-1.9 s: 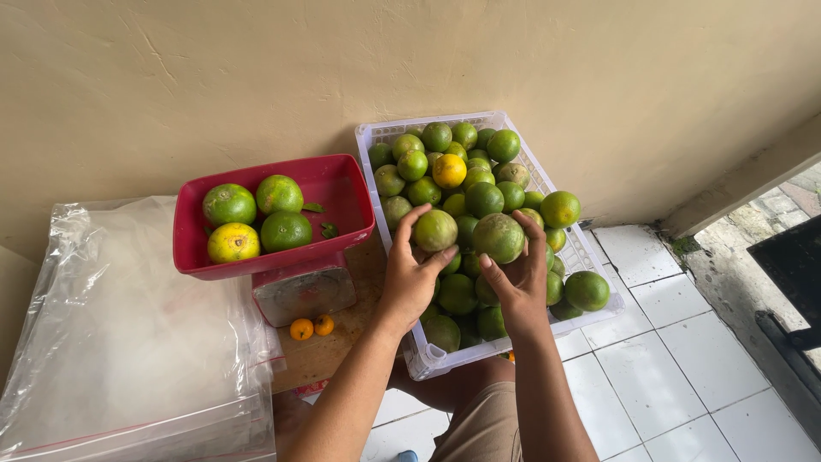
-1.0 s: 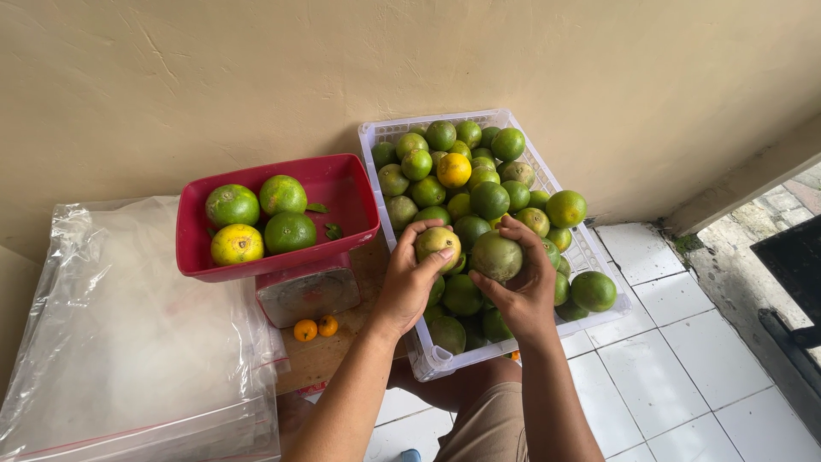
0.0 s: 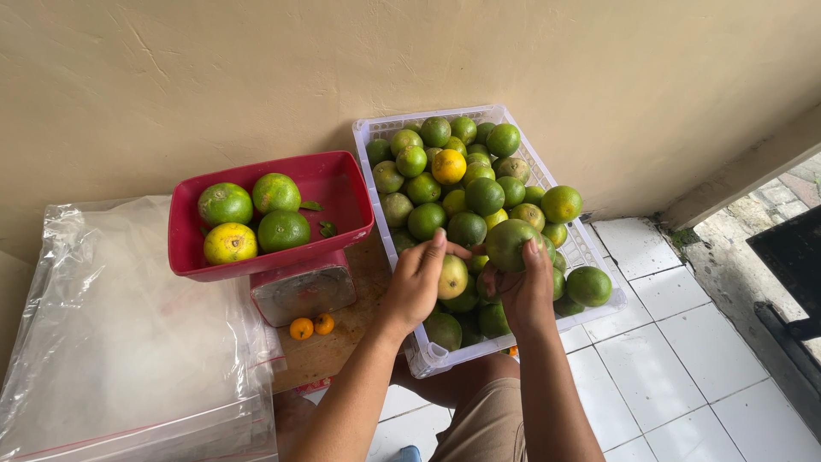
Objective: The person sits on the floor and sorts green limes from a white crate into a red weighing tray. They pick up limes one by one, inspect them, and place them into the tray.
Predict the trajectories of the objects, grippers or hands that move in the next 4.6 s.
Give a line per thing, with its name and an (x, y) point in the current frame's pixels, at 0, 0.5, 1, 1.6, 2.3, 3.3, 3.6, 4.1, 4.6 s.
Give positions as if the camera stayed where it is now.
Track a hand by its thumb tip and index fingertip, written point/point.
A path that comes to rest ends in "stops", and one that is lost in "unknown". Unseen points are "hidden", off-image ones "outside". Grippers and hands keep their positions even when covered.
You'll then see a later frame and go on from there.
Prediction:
yellowish-green lime: (448, 276) (472, 312) (472, 312) (470, 310) (501, 277) (460, 290) (450, 294) stops
large pale green lime: (512, 245) (494, 244) (467, 242) (437, 234) (436, 237) (432, 234) (444, 235) (447, 233) (389, 190)
left hand: (440, 230)/(470, 253) (466, 241)/(469, 222) (444, 230)/(459, 201) (433, 229)/(436, 209) (416, 225)/(435, 205) (464, 249)/(424, 209) (470, 255)/(433, 206) (461, 252)/(434, 195) (384, 248)/(364, 160)
right hand: (533, 244)/(513, 220) (528, 242)/(511, 216) (495, 248)/(487, 213) (453, 314)/(469, 279) (533, 269)/(505, 247) (445, 313)/(471, 266) (468, 284)/(488, 250) (477, 248)/(472, 213) (370, 223)/(401, 152)

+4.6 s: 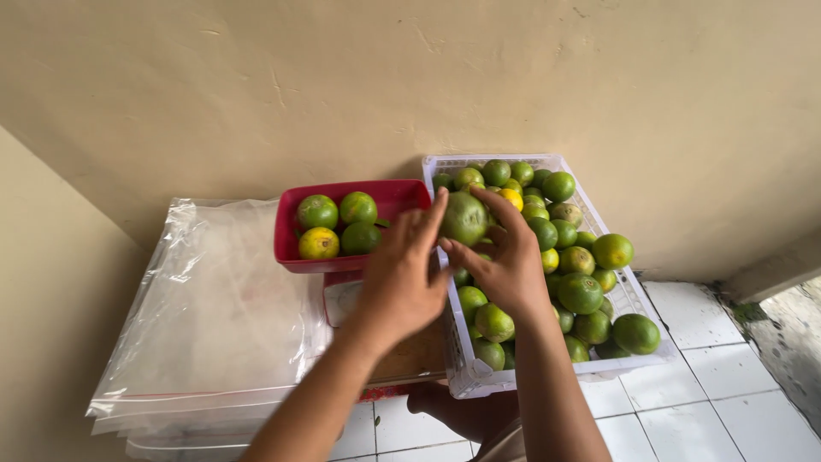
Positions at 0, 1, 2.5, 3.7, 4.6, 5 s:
yellowish-green lime: (494, 321) hidden (500, 319) (488, 227) (489, 245) (493, 241)
large pale green lime: (462, 218) (395, 199) (399, 205) stops
left hand: (450, 268)/(446, 191) (374, 227)/(353, 201) (505, 343)/(504, 301) (502, 223)/(481, 200) (481, 221)/(482, 239) (504, 231)/(495, 222)
right hand: (443, 245)/(475, 188) (404, 220)/(395, 182) (522, 293)/(522, 274) (520, 241)/(567, 207) (524, 245)/(541, 208) (540, 235)/(548, 210)

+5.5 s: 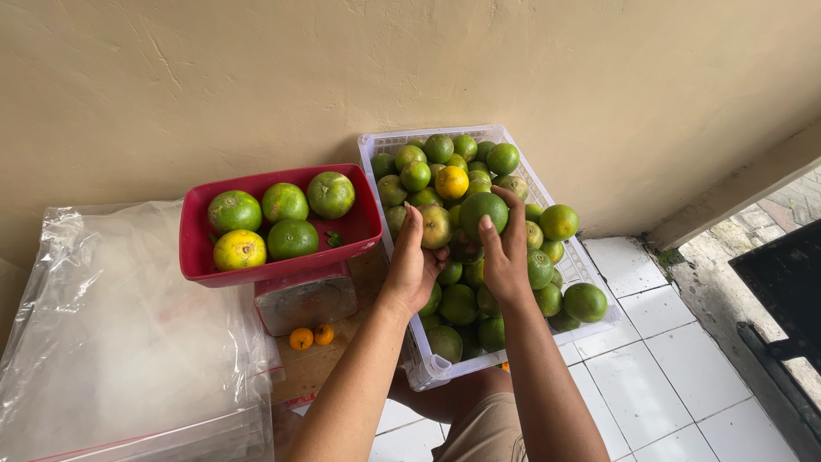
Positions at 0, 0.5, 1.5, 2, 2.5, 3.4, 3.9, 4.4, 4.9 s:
smooth dark green lime: (484, 216) (487, 221) (474, 226) (496, 221) (485, 228) (483, 226) (498, 212) (501, 215) (481, 225)
left hand: (410, 202)/(437, 202) (408, 202)/(441, 215) (464, 231)/(431, 204) (445, 215)/(433, 213) (419, 208)/(435, 219) (446, 216)/(434, 202) (451, 223)/(415, 207) (441, 222)/(429, 206) (473, 225)/(454, 194)
right hand: (493, 216)/(498, 186) (507, 210)/(492, 192) (484, 220)/(479, 185) (511, 213)/(505, 191) (520, 213)/(485, 199) (486, 218)/(498, 194) (528, 206)/(515, 183) (520, 204)/(518, 185) (521, 212)/(487, 195)

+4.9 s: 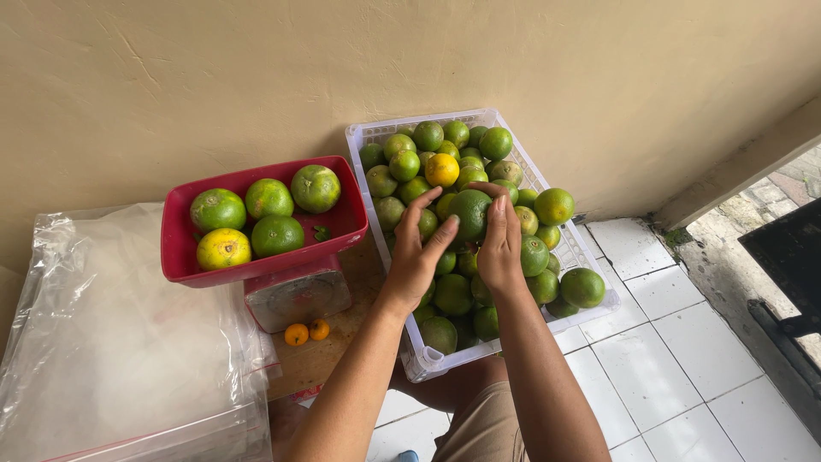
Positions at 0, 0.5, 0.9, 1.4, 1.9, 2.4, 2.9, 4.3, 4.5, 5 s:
smooth dark green lime: (470, 214) (423, 206) (417, 211) (421, 214) (421, 215) (432, 221) (451, 241) hidden hidden hidden
rough dark green lime: (458, 233) (458, 233) (459, 232) (471, 226) (501, 220) (500, 213) (481, 205) (456, 214) (451, 215) (323, 196)
left hand: (459, 215)/(441, 183) (396, 205)/(404, 179) (419, 202)/(406, 185) (424, 200)/(414, 187) (393, 195)/(414, 187) (399, 198)/(432, 192) (453, 223)/(463, 210) (433, 242)/(428, 213) (356, 246)/(365, 232) (214, 181)/(226, 167)
right hand: (509, 199)/(475, 182) (515, 193)/(485, 185) (445, 243)/(473, 217) (481, 216)/(493, 205) (546, 195)/(500, 187) (482, 200)/(501, 190) (464, 222)/(485, 187) (478, 212)/(464, 183) (447, 224)/(462, 182) (317, 221)/(315, 165)

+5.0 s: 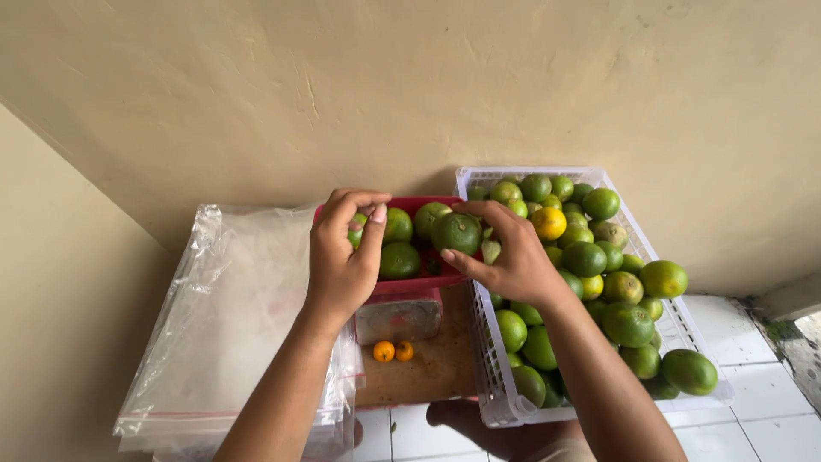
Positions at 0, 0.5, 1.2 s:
rough dark green lime: (455, 235) (440, 245) (442, 253)
left hand: (379, 211)/(391, 200) (399, 224)/(403, 213) (409, 243)/(407, 225)
right hand: (446, 256)/(454, 206) (431, 264)/(430, 222) (437, 266)/(439, 239)

